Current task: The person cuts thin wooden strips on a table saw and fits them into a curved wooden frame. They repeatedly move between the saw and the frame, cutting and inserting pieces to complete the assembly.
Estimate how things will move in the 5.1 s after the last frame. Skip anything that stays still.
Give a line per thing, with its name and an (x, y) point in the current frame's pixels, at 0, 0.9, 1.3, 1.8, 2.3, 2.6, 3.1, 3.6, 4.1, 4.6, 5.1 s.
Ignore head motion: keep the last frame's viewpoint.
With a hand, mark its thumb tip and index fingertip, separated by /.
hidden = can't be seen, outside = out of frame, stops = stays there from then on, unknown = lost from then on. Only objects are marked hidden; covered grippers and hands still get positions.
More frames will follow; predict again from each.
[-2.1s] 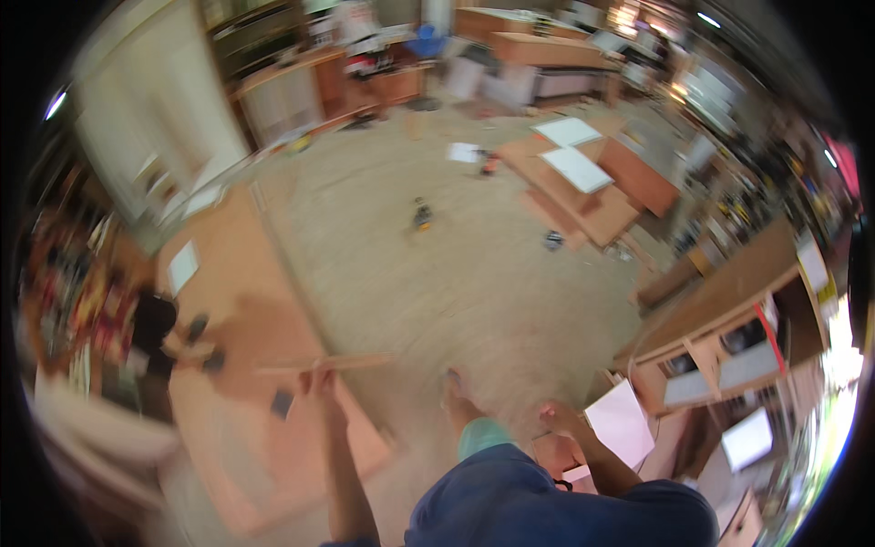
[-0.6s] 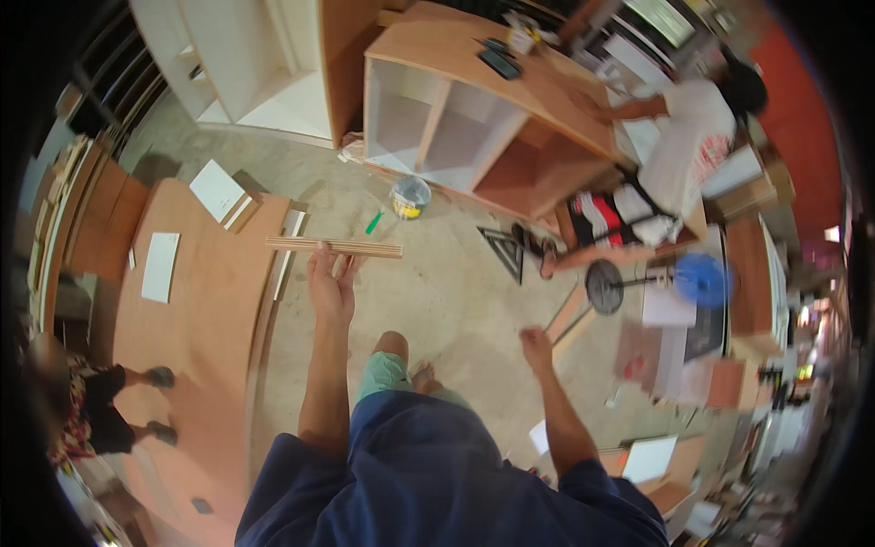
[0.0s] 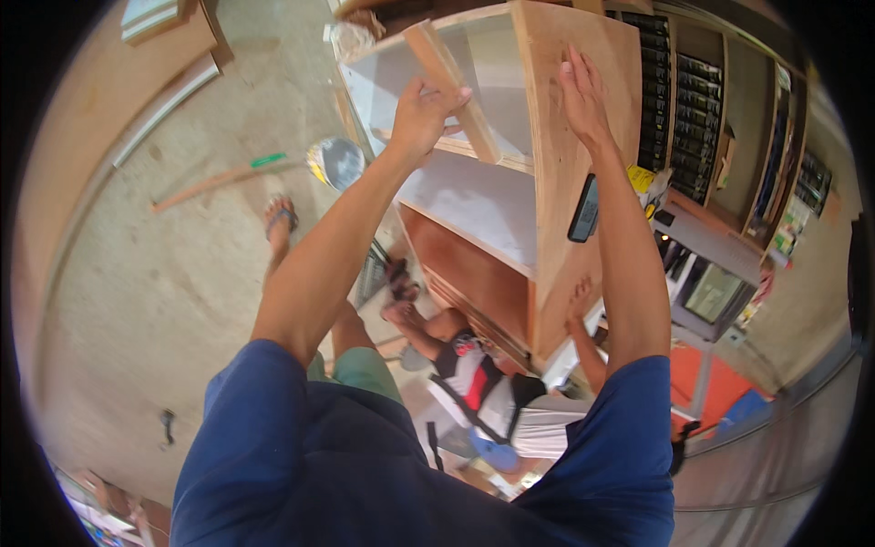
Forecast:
short plywood strip: (453, 90) (513, 90) (527, 85) (533, 85) (539, 85) (538, 85) (535, 86) (539, 88) (538, 86) (534, 100) (414, 91)
left hand: (468, 91)/(448, 88) (526, 98)/(506, 92) (536, 97)/(519, 92) (532, 91)/(528, 84) (539, 95)/(540, 83) (539, 93)/(541, 81) (537, 86)/(539, 83) (540, 96)/(544, 86) (541, 93)/(543, 85) (537, 98)/(540, 94) (417, 94)/(415, 93)
right hand: (563, 67)/(570, 48) (558, 72)/(577, 56) (561, 71)/(578, 58) (567, 74)/(580, 56) (564, 73)/(580, 58) (566, 73)/(579, 59) (565, 69)/(576, 53) (564, 74)/(578, 59) (566, 74)/(579, 59) (566, 84)/(579, 67) (539, 66)/(559, 46)

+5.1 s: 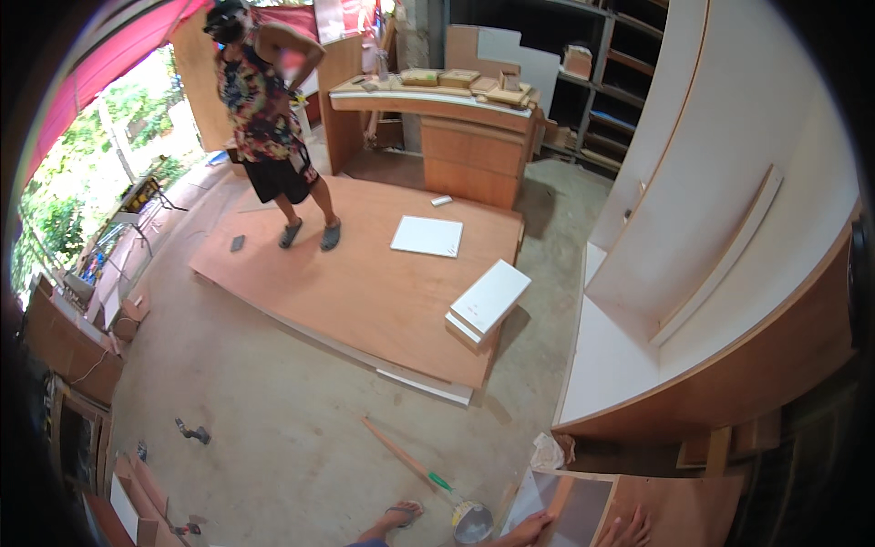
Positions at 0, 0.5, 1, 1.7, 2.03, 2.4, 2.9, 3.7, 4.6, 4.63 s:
short plywood strip: (554, 510) (356, 502) outside (183, 497) (157, 446) (156, 445) (135, 384) (114, 303) (105, 251) (104, 251)
left hand: (552, 513)/(554, 512) (358, 508)/(356, 505) outside (181, 490)/(188, 494) (153, 436)/(158, 441) (151, 442)/(158, 449) (132, 379)/(136, 388) (112, 301)/(112, 306) (103, 250)/(103, 252) (103, 250)/(103, 252)
right hand: (618, 517)/(644, 504) (629, 521)/(651, 510) (633, 537)/(650, 530) (326, 517)/(332, 523) (283, 479)/(289, 484) (227, 358)/(231, 354) (131, 249)/(132, 247) (131, 231)/(134, 231) (141, 212)/(142, 213) (141, 209)/(142, 210)

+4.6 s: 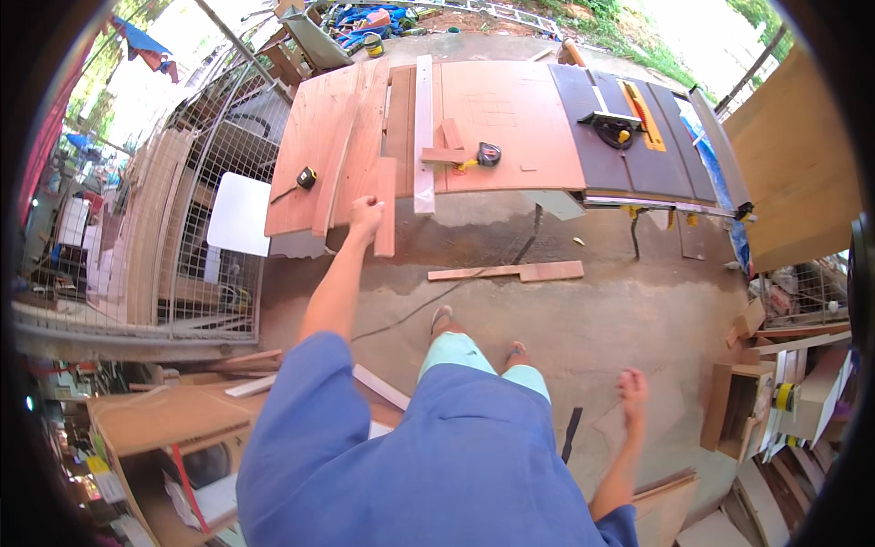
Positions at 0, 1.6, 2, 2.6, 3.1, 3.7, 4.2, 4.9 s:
short plywood strip: (386, 206) (624, 295) (686, 513) outside outside outside stops
left hand: (383, 202)/(378, 198) (613, 283)/(636, 274) (695, 510)/(696, 505) outside outside outside stops

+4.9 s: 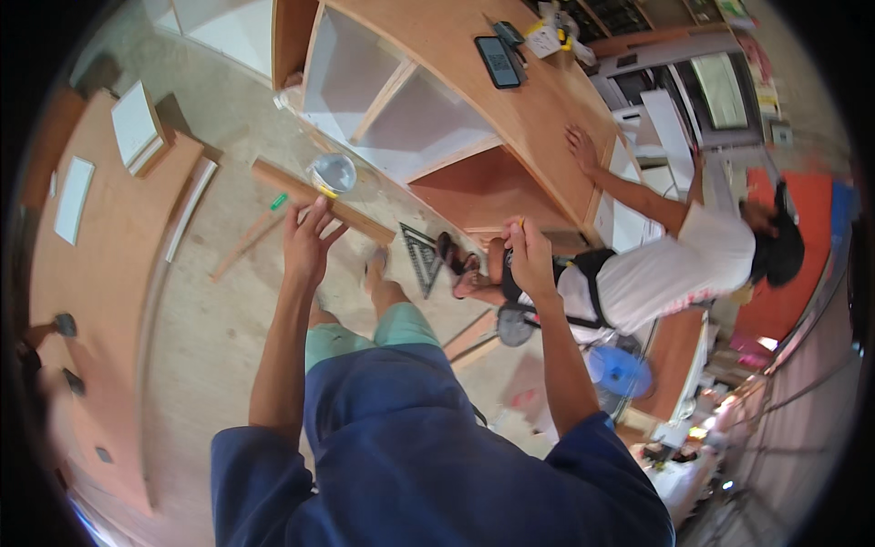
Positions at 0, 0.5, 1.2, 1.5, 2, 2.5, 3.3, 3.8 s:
short plywood strip: (323, 201) (441, 122) (459, 93) (457, 88) (461, 87) (456, 87) (374, 20) (372, 17)
orange pencil: (517, 222) (499, 158) (473, 85) (463, 60) (466, 59) (465, 54) outside outside
left hand: (318, 199)/(320, 200) (432, 115)/(422, 118) (466, 97)/(453, 96) (462, 94)/(460, 94) (465, 91)/(463, 91) (455, 90)/(453, 89) (362, 22)/(364, 17) (360, 17)/(361, 13)
right hand: (511, 224)/(510, 230) (452, 68)/(457, 70) (456, 61)/(466, 62) (456, 66)/(465, 68) (458, 62)/(466, 64) (458, 60)/(466, 63) outside outside

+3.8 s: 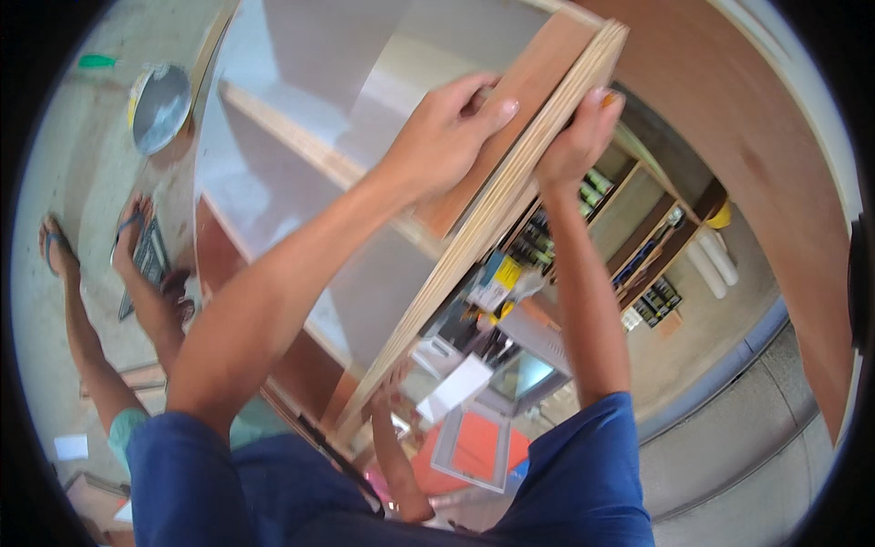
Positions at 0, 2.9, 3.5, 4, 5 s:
short plywood strip: (506, 120) (395, 291) (384, 289) (397, 296) (398, 299)
left hand: (512, 104)/(507, 87) (395, 292)/(393, 296) (378, 291)/(384, 297) (394, 303)/(393, 307) (398, 305)/(385, 317)

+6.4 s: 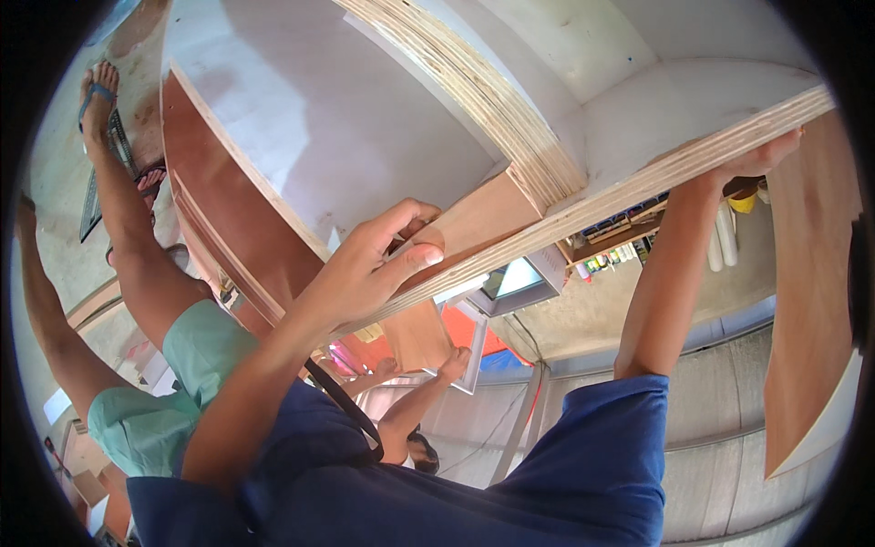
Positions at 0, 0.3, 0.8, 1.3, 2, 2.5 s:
short plywood strip: (444, 238) (457, 246) (471, 247) (470, 251) (467, 250) (454, 248)
left hand: (441, 249)/(441, 232) (442, 267)/(444, 239) (445, 266)/(468, 205) (446, 264)/(514, 195) (444, 267)/(515, 179) (431, 265)/(501, 172)
right hand: (783, 120)/(758, 78) (777, 143)/(755, 107) (761, 221)/(746, 187) (767, 223)/(754, 189) (764, 211)/(755, 178) (754, 184)/(748, 154)

